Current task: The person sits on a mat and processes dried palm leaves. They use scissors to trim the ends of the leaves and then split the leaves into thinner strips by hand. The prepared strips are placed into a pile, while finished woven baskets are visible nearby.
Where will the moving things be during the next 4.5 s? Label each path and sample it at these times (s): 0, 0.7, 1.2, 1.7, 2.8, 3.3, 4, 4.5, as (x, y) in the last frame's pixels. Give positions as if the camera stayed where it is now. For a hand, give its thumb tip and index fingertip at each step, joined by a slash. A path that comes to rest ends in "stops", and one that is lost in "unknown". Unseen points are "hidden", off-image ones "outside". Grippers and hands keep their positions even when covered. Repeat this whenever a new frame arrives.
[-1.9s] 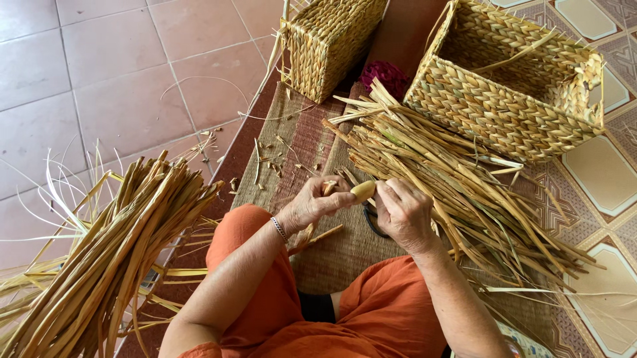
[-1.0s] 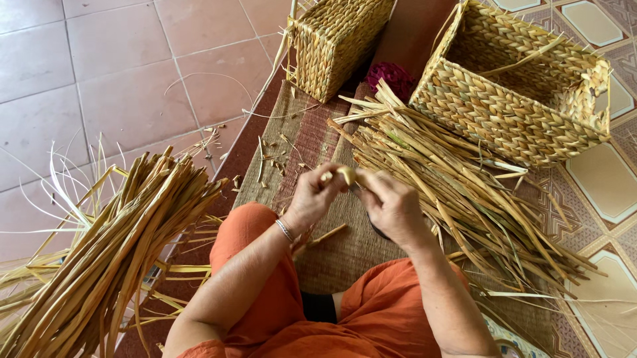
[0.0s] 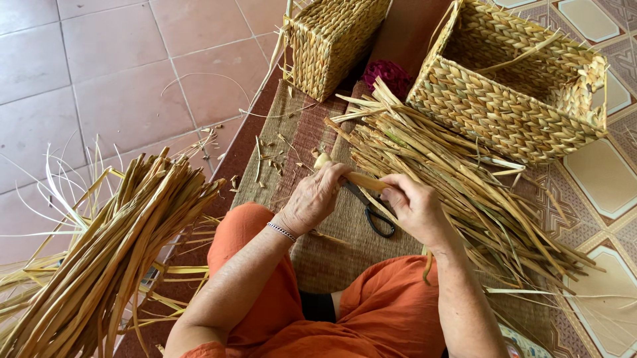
small bunch of dried leaf strips: (343, 176) (349, 190) (352, 189) (351, 197) (297, 202) (314, 185) (302, 182) (302, 200)
left hand: (338, 182)/(347, 168) (355, 203)/(353, 192) (350, 194)/(352, 189) (361, 204)/(359, 191) (316, 153)/(321, 146) (314, 152)/(328, 148) (281, 130)/(291, 129) (298, 137)/(304, 131)
right hand: (384, 194)/(382, 183) (386, 187)/(381, 179) (383, 185)/(385, 179) (378, 183)/(378, 175) (416, 164)/(409, 160) (379, 182)/(373, 174) (354, 240)/(350, 261) (384, 215)/(384, 212)

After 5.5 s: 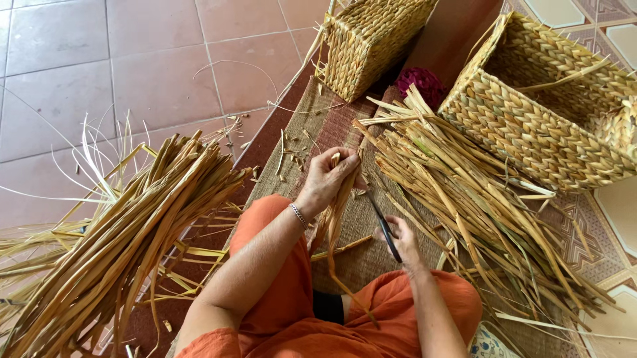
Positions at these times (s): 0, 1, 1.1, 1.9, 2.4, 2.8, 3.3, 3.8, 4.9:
black scissors: (383, 224) (436, 163) (436, 163) (378, 197) (390, 191) (389, 187) (419, 174) (438, 168) (411, 168)
small bunch of dried leaf strips: (336, 204) (351, 212) (347, 215) (342, 211) (344, 208) (350, 225) (352, 207) (348, 215) (346, 208)
left hand: (353, 157)/(359, 160) (376, 180)/(381, 171) (378, 188)/(382, 177) (359, 164)/(363, 164) (356, 160)/(359, 160) (366, 163)/(359, 140) (373, 182)/(379, 177) (379, 190)/(377, 185) (370, 175)/(371, 174)
right hand: (378, 230)/(387, 215) (397, 175)/(416, 165) (397, 173)/(417, 163) (370, 217)/(378, 194) (373, 212)/(376, 204) (353, 203)/(372, 186) (382, 197)/(394, 178) (390, 185)/(413, 166) (388, 185)/(398, 171)

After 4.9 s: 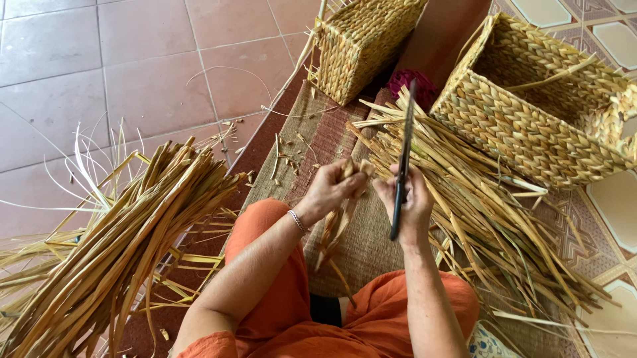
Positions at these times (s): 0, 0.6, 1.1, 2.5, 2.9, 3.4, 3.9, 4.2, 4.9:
black scissors: (403, 167) (375, 195) (386, 196) (369, 226) stops
small bunch of dried leaf strips: (340, 209) (338, 204) (338, 207) (312, 196) (324, 211) (335, 204) (322, 190) (322, 203) (333, 201)
long dried leaf stalk: hidden hidden hidden hidden hidden hidden (391, 189) (406, 200) (372, 191)
left hand: (363, 175)/(364, 174) (352, 162)/(355, 166) (347, 159)/(353, 162) (333, 152)/(331, 142) (356, 174)/(357, 181) (340, 153)/(353, 153) (313, 138)/(324, 150) (339, 161)/(342, 154) (348, 159)/(354, 157)
right hand: (381, 184)/(391, 170) (366, 217)/(380, 196) (375, 212)/(383, 206) (391, 208)/(394, 211) (380, 201)/(385, 205) (369, 223)/(373, 227) (398, 199)/(401, 201) (427, 190)/(432, 185) (385, 210)/(385, 207)

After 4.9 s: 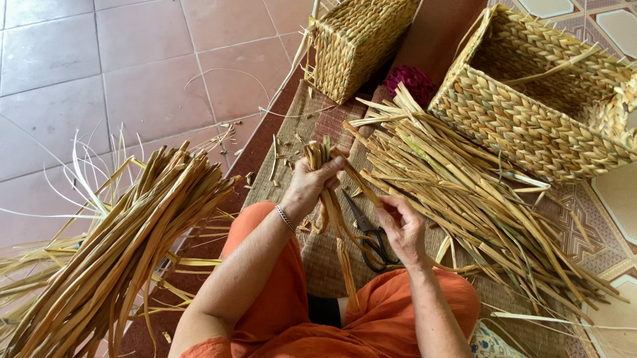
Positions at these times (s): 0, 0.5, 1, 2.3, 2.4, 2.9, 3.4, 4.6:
small bunch of dried leaf strips: (327, 202) (326, 201) (324, 206) (325, 224) (325, 222) (320, 238) (324, 231) (323, 237)
long dried leaf stalk: (366, 191) (361, 189) (374, 195) (390, 200) (388, 195) (377, 215) (392, 201) (379, 208)
left hand: (340, 160)/(347, 157) (342, 162)/(344, 162) (345, 171)/(345, 164) (360, 200)/(361, 203) (357, 193)/(360, 193) (359, 207)/(370, 189) (366, 208)/(361, 206) (353, 214)/(372, 195)
right hand: (381, 210)/(381, 206) (378, 210)/(372, 202) (393, 205)/(387, 211) (408, 199)/(405, 195) (404, 200)/(404, 194) (392, 231)/(377, 233) (407, 200)/(403, 197) (395, 218)/(383, 223)

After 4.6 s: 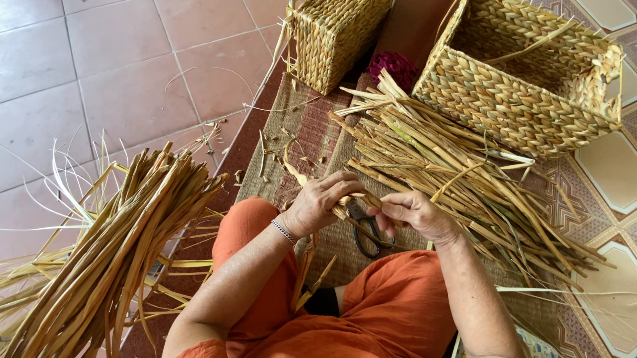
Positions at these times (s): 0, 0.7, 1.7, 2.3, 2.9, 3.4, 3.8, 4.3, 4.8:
black scissors: (361, 221) (361, 221) (361, 221) (361, 221) (361, 221) (361, 221) (361, 221) (350, 215) (352, 199)
small bunch of dried leaf strips: (314, 231) (322, 222) (327, 226) (321, 200) (325, 200) (325, 210) (304, 191) (306, 198) (309, 199)
long dried leaf stalk: (368, 199) (373, 187) (366, 183) (359, 179) (350, 174) (344, 184) (340, 210) (334, 221) (333, 232)
left hand: (343, 206)/(360, 186) (359, 198)/(358, 183) (361, 192)/(362, 184) (339, 170)/(333, 140) (337, 162)/(343, 157) (327, 159)/(330, 161) (289, 125)/(299, 126) (315, 149)/(320, 146) (322, 148)/(325, 148)
right hand: (385, 208)/(373, 213) (388, 186)/(380, 174) (372, 189)/(374, 195) (376, 187)/(367, 191) (355, 185)/(359, 185) (354, 191)/(350, 196) (377, 227)/(377, 232) (371, 233)/(371, 216) (362, 217)/(369, 201)

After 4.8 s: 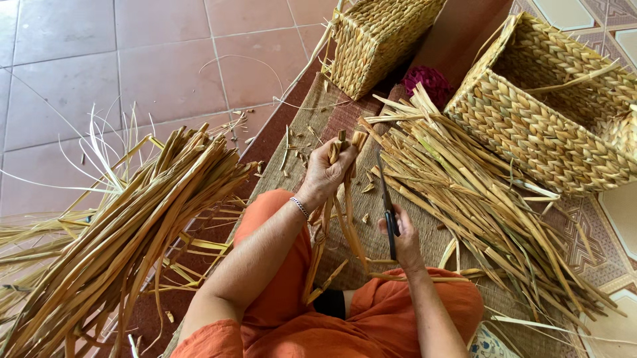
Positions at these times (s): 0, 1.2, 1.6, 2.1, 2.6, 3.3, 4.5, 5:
black scissors: (387, 204) (389, 196) (387, 209) (389, 220) stops
small bunch of dried leaf strips: (333, 199) (338, 202) (332, 207) (326, 206) (325, 226) (331, 229) (326, 232) (347, 228)
long dried leaf stalk: (353, 234) (356, 237) (340, 247) (335, 246) hidden hidden hidden hidden
wide dried leaf stalk: hidden hidden (414, 177) (410, 183) (420, 173) (444, 193) (438, 190) (454, 187)
left hand: (354, 150)/(355, 150) (363, 159)/(365, 166) (357, 165)/(363, 163) (351, 162)/(358, 170) (361, 182)/(378, 165) (372, 188)/(388, 175) (370, 187)/(372, 179) (392, 203)/(387, 198)
right hand: (381, 223)/(388, 208) (371, 216)/(377, 203) (379, 225)/(381, 209) (412, 199)/(413, 197) (403, 200)/(401, 190) (410, 222)/(395, 214) (420, 206)/(416, 203) (419, 187)/(419, 169)

